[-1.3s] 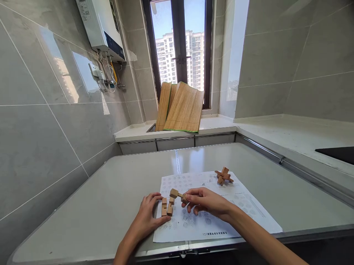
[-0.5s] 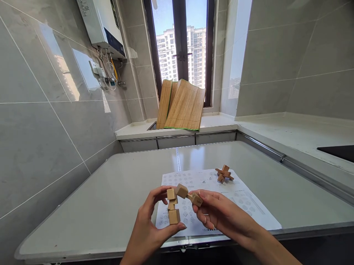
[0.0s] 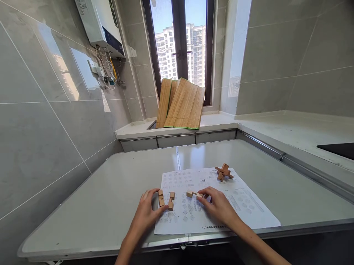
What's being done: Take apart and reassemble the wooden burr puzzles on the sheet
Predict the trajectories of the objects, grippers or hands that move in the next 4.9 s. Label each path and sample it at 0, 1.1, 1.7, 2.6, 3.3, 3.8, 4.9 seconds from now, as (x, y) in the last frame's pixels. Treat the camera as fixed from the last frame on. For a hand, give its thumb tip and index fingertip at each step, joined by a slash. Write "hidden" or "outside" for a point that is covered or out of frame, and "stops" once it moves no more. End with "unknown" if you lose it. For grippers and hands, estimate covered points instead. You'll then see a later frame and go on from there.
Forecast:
light wooden notched block: (194, 194) (196, 197) (196, 198) (177, 205) (177, 198) (154, 201) (174, 210)
light wooden notched block: (161, 199) hidden hidden hidden (164, 195) hidden (187, 205)
light wooden notched block: (171, 201) (177, 198) (183, 200) (182, 204) (182, 196) (160, 198) (171, 199)
left hand: (166, 204)/(161, 190) (182, 208)/(179, 189) (189, 217)/(182, 186) (188, 217)/(177, 186) (177, 198)/(178, 189) (154, 195)/(158, 196) (168, 194)/(170, 194)
right hand: (198, 196)/(197, 196) (213, 186)/(201, 205) (200, 203)/(197, 198) (190, 217)/(182, 215) (182, 213)/(180, 209) (175, 208)/(172, 202) (182, 215)/(185, 197)

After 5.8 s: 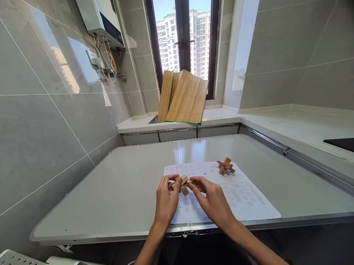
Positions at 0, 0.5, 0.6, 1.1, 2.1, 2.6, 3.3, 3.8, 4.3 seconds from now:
light wooden notched block: (184, 186) (187, 184) (186, 183) (186, 187) (233, 177) (240, 178) stops
light wooden notched block: (185, 181) (188, 181) (187, 181) (186, 186) (233, 177) (239, 177) stops
light wooden notched block: (178, 185) (185, 185) (185, 184) (185, 189) (233, 177) (239, 178) stops
left hand: (182, 179)/(180, 178) (188, 184)/(186, 174) (191, 189)/(187, 175) (191, 198)/(189, 178) (177, 200)/(179, 193) (174, 200)/(175, 197) stops
right hand: (190, 184)/(188, 181) (193, 181)/(192, 180) (194, 180)/(192, 179) (193, 189)/(188, 184) (238, 176)/(240, 184) (246, 181)/(248, 187) (217, 199)/(210, 188) (225, 194)/(218, 186) (224, 194)/(219, 187)

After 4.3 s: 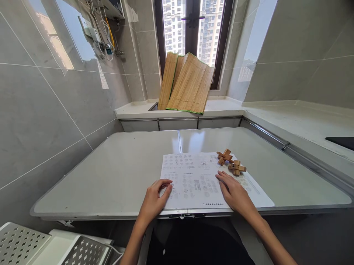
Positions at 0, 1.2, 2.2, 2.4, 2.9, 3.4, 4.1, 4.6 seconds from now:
flat reddish notched puzzle piece: (225, 158) (216, 153) (188, 151) (187, 151) (187, 151) (188, 146) stops
flat reddish notched puzzle piece: (225, 158) (216, 154) (185, 153) (184, 153) (185, 153) (187, 149) (187, 152) (186, 152)
flat reddish slotted puzzle piece: (225, 158) (216, 154) (189, 150) stops
left hand: (172, 185)/(174, 184) (181, 151)/(183, 153) (190, 155)/(188, 143) (189, 158)/(186, 142) (190, 157)/(186, 143) (191, 151)/(188, 145) (189, 149)/(192, 150) (193, 157)/(189, 146)
right hand: (220, 182)/(215, 176) (218, 149)/(222, 154) (192, 150)/(191, 150) (191, 151)/(190, 154) (192, 150)/(189, 153) (192, 146)/(190, 151) stops

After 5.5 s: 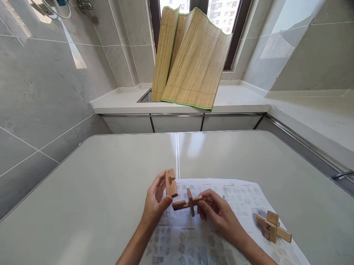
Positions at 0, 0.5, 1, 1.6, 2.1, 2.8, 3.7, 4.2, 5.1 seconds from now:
flat reddish notched puzzle piece: (171, 183) (165, 189) (164, 190) (164, 186) (164, 186) (164, 186) (164, 186) (164, 186) (152, 204)
flat reddish notched puzzle piece: (186, 203) (194, 192) (194, 193) (190, 200) (189, 208) (190, 211) (189, 214) (148, 190) (164, 190)
flat reddish slotted puzzle piece: (191, 202) (199, 193) (199, 195) (195, 202) (195, 212) (198, 215) (210, 228) (188, 196) (170, 186)
left hand: (172, 197)/(172, 172) (170, 199)/(163, 178) (169, 200)/(162, 179) (179, 200)/(181, 196) (184, 200)/(184, 212) (185, 199)/(185, 212) (180, 206)/(183, 212) (137, 190)/(138, 203) (153, 184)/(149, 194)
right hand: (200, 200)/(198, 204) (208, 191)/(206, 196) (209, 191)/(207, 199) (205, 196)/(205, 203) (209, 203)/(192, 198) (210, 218)/(192, 203) (213, 223)/(205, 215) (188, 198)/(186, 192) (171, 187)/(172, 188)

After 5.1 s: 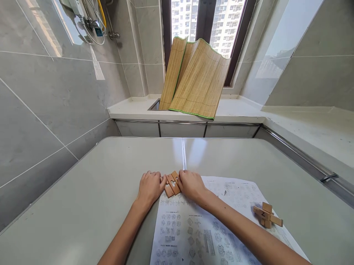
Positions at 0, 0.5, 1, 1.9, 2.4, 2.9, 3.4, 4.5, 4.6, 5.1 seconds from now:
light wooden notched block: (268, 216) (268, 216) (268, 216) (210, 189) (202, 188) (201, 191) (201, 188) (206, 196) (206, 198) (204, 195)
light wooden notched block: (267, 215) (267, 215) (267, 215) (210, 189) (202, 184) (201, 191) (201, 186) (210, 197) (211, 198) (199, 196)
light wooden notched block: (266, 216) (266, 216) (266, 216) (210, 190) (203, 190) (201, 192) (203, 191) (204, 197) (204, 199) (202, 197)
flat reddish notched puzzle piece: (168, 188) (170, 178) stops
left hand: (165, 175)/(161, 185) (166, 176)/(158, 179) (183, 176)/(179, 182) (203, 184)/(205, 185) (205, 185)/(207, 189) (203, 184)/(207, 187) (208, 194)/(201, 179) (216, 210)/(207, 184) (216, 212)/(207, 186) (213, 208)/(202, 185)
right hand: (181, 179)/(181, 180) (198, 188)/(203, 200) (280, 210)/(290, 222) (214, 181)/(214, 193) (210, 180)/(204, 186) (210, 182)/(202, 186) (210, 185)/(206, 186) (207, 194)/(201, 194) (207, 197)/(202, 198) (205, 197)/(203, 193)

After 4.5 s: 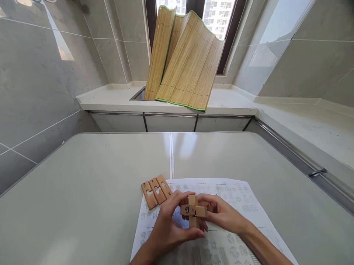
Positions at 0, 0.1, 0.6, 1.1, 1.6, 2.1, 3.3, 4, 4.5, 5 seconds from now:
light wooden notched block: (195, 211) (195, 214) (193, 209) (200, 211) (196, 200) (192, 201) (200, 183) (189, 196) (188, 196) (183, 193)
light wooden notched block: (200, 212) (201, 214) (187, 210) (190, 212) (188, 205) (187, 205) (200, 174) (200, 174) (200, 174) (194, 182)
light wooden notched block: (192, 212) (193, 214) (190, 210) (195, 212) (192, 207) (192, 208) (185, 201) (180, 195) (181, 198) (178, 195)
left hand: (207, 237)/(196, 196) (208, 240)/(196, 200) (203, 229)/(190, 197) (208, 238)/(194, 194) (202, 222)/(192, 196) (203, 221)/(192, 199) (188, 210)/(185, 189) (183, 202)/(179, 184) (188, 209)/(185, 184) (185, 202)/(187, 190)
right hand: (196, 214)/(188, 211) (195, 218)/(190, 216) (193, 214)/(192, 208) (198, 213)/(194, 208) (196, 209)/(195, 206) (197, 206)/(193, 202) (202, 189)/(205, 191) (193, 204)/(199, 207) (207, 187)/(202, 183) (205, 192)/(196, 187)

